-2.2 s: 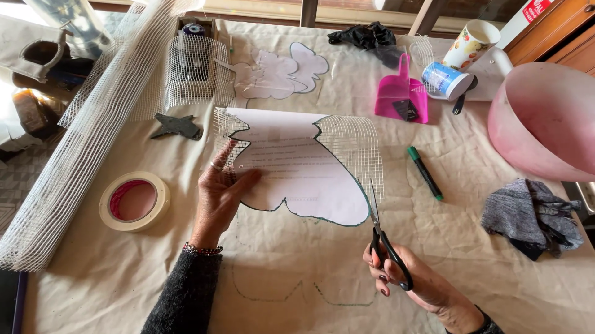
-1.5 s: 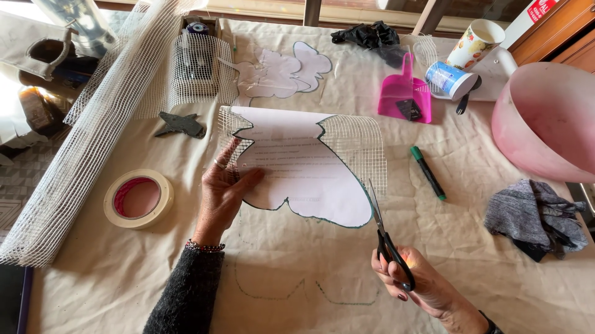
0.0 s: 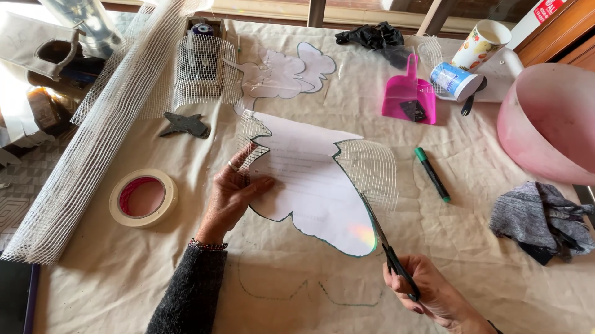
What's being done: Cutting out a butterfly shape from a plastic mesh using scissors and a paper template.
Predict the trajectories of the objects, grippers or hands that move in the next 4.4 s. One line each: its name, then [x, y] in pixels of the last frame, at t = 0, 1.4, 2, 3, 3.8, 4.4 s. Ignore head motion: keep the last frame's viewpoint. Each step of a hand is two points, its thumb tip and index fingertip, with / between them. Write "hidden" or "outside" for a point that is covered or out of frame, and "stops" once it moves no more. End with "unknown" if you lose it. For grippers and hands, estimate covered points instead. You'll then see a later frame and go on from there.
paper butterfly template taped to white plastic mesh: [311, 181] [321, 197] [328, 209] [333, 220] stops
left hand: [267, 183]/[256, 144] [279, 194]/[276, 154] [285, 201]/[284, 160] [292, 209]/[297, 168] [294, 214]/[304, 178] [294, 199]/[294, 165]
right hand: [394, 277]/[399, 285] [392, 279]/[385, 285] [392, 281]/[380, 283] [385, 277]/[367, 271] [388, 279]/[377, 275] [393, 273]/[377, 278]

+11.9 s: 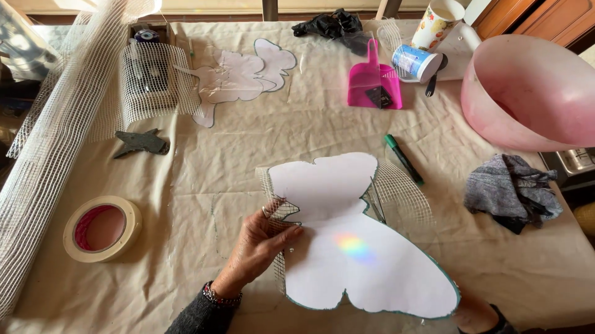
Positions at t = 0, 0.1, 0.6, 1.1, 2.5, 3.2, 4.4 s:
black-handled scissors: hidden [378, 214] [394, 243] [383, 249] [386, 259] [370, 261] hidden
paper butterfly template taped to white plastic mesh: [333, 227] [331, 221] [322, 227] [325, 234] [320, 239] [309, 245] [309, 238]
left hand: [296, 229]/[292, 195] [292, 227]/[282, 188] [288, 225]/[274, 182] [292, 232]/[283, 186] [279, 230]/[286, 196] [278, 219]/[287, 201] [278, 223]/[282, 210]

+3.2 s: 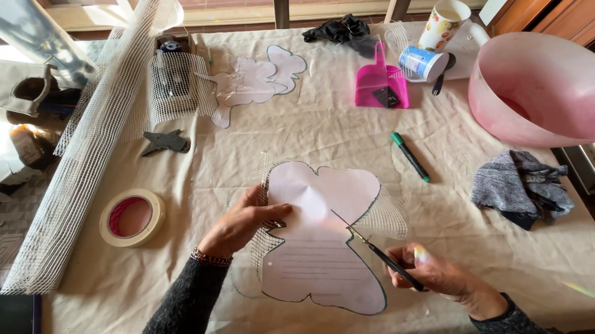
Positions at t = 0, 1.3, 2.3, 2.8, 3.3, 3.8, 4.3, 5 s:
black-handled scissors: [377, 250] hidden hidden [533, 170] [509, 166] [437, 186] [477, 235] [399, 197]
paper butterfly template taped to white plastic mesh: [316, 233] [317, 228] [310, 210] [307, 229] [308, 228] [308, 211] [305, 211] [264, 238]
left hand: [287, 207]/[295, 192] [288, 213]/[291, 201] [277, 205]/[279, 213] [279, 218]/[256, 230] [282, 214]/[284, 214] [271, 208]/[276, 205] [267, 207]/[272, 202] [249, 206]/[257, 201]

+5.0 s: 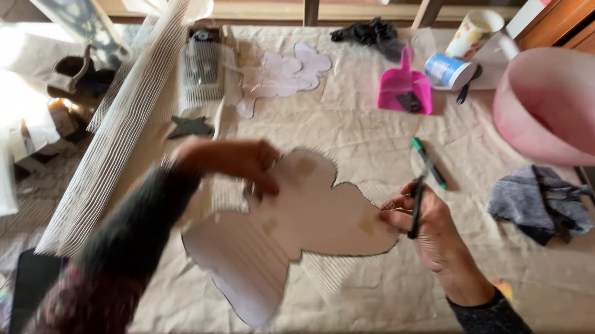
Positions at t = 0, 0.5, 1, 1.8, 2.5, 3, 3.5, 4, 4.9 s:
black-handled scissors: [418, 197] [409, 218] [400, 240] outside [405, 324] [402, 319] [395, 312] [390, 313] [388, 310]
paper butterfly template taped to white plastic mesh: [284, 225] [308, 198] [304, 211] [308, 215] [305, 217] [302, 219] [303, 220] [305, 221] [309, 222]
left hand: [272, 193]/[279, 190] outside/[370, 333] [323, 269]/[319, 252] [346, 276]/[346, 269] [349, 281]/[347, 273] [349, 281]/[345, 271] [349, 283]/[343, 269] [350, 285]/[342, 263] [332, 274]/[328, 260]
right hand: [391, 215]/[402, 192] [382, 236]/[395, 227] [382, 264]/[399, 248] outside outside outside outside outside [399, 329]/outside

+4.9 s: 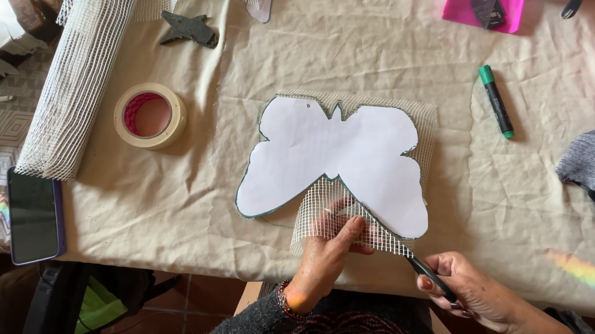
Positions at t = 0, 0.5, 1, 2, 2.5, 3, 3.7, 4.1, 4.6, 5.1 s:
black-handled scissors: [411, 257] [407, 254] [404, 252] [390, 235] stops
left hand: [357, 218]/[353, 198] [356, 219]/[357, 202] [358, 221]/[361, 206] [362, 223]/[364, 205] [363, 226]/[361, 207] [362, 226]/[357, 204] [360, 227]/[354, 208] [357, 228]/[349, 201] [357, 228]/[340, 193] [356, 227]/[341, 192]
right hand: [421, 278]/[425, 285] [419, 276]/[428, 283] [413, 273]/[418, 277] [408, 256]/[407, 267] [407, 257]/[403, 268] [407, 258]/[401, 266] [407, 259]/[396, 266] [415, 266]/[414, 271] [411, 258]/[403, 263] [410, 259]/[401, 263]

